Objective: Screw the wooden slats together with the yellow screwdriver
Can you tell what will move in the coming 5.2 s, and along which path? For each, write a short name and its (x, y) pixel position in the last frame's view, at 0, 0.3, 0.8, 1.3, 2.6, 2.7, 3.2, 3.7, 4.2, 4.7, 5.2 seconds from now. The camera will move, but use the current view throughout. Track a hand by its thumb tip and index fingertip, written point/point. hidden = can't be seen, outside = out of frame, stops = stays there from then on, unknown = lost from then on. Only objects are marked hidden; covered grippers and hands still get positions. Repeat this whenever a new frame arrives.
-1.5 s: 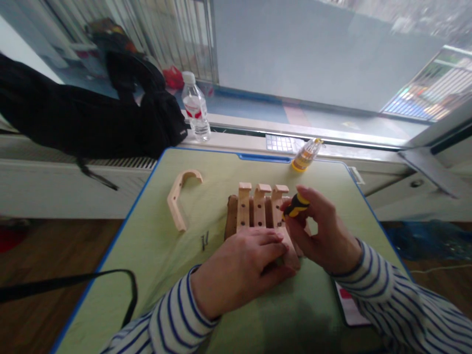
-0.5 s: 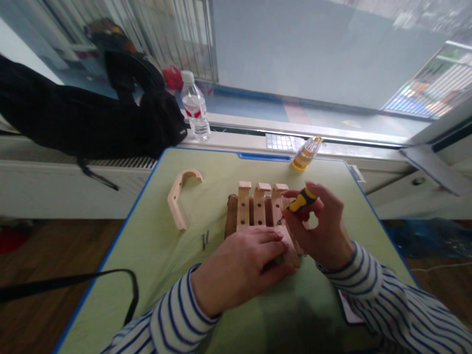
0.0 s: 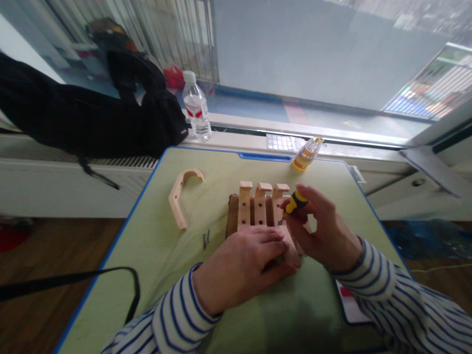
yellow and black screwdriver: (294, 205) (294, 204) (295, 204) (295, 204) (305, 212) (311, 214) (314, 209) (303, 210) (304, 203) (312, 202) (304, 206)
left hand: (298, 269)/(290, 263) (298, 267)/(291, 262) (297, 265)/(296, 258) (298, 269)/(295, 259) (295, 231)/(291, 223) (310, 236)/(301, 225) (309, 232)/(305, 229) (307, 225)/(303, 228) (306, 225)/(299, 228) (311, 221)/(304, 225) (307, 222)/(304, 223)
right hand: (294, 223)/(300, 187) (290, 220)/(305, 185) (287, 217)/(306, 187) (296, 224)/(305, 188) (310, 231)/(317, 196) (317, 233)/(320, 199) (323, 225)/(311, 184) (311, 218)/(305, 208) (305, 209)/(310, 206) (319, 216)/(305, 193) (312, 209)/(307, 202)

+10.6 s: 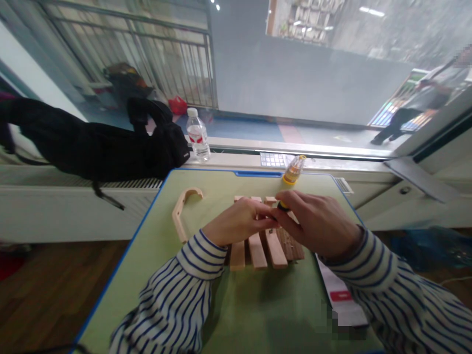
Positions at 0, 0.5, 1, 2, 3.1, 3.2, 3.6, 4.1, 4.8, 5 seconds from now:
right hand: (277, 214)/(279, 204) (281, 215)/(276, 207) (278, 213)/(278, 206) (281, 219)/(278, 215) (276, 220)/(276, 207) (277, 221)/(276, 205) (279, 218)/(278, 214) (275, 214)/(283, 213) (285, 221)/(272, 206) (282, 217)/(271, 203)

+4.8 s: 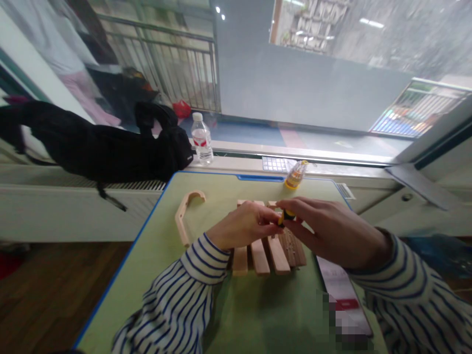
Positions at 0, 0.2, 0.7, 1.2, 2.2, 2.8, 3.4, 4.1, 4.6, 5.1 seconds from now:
right hand: (290, 225)/(277, 210) (287, 221)/(276, 208) (284, 222)/(279, 208) (283, 219)/(281, 207) (284, 216)/(276, 207) (279, 215)/(277, 206) (285, 220)/(275, 211) (283, 222)/(281, 212) (287, 223)/(278, 205) (285, 219)/(279, 211)

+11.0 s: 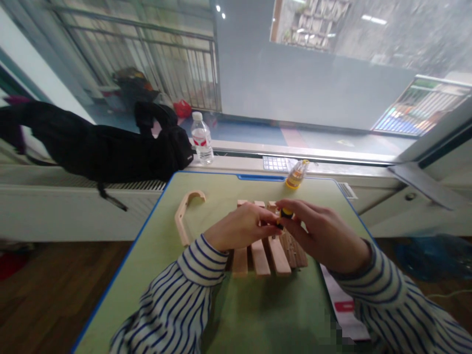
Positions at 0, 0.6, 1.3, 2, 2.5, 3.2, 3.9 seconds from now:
right hand: (283, 222)/(275, 209) (281, 223)/(279, 211) (287, 227)/(283, 204) (287, 224)/(283, 211) (284, 225)/(285, 213) (288, 222)/(276, 211) (281, 224)/(279, 212)

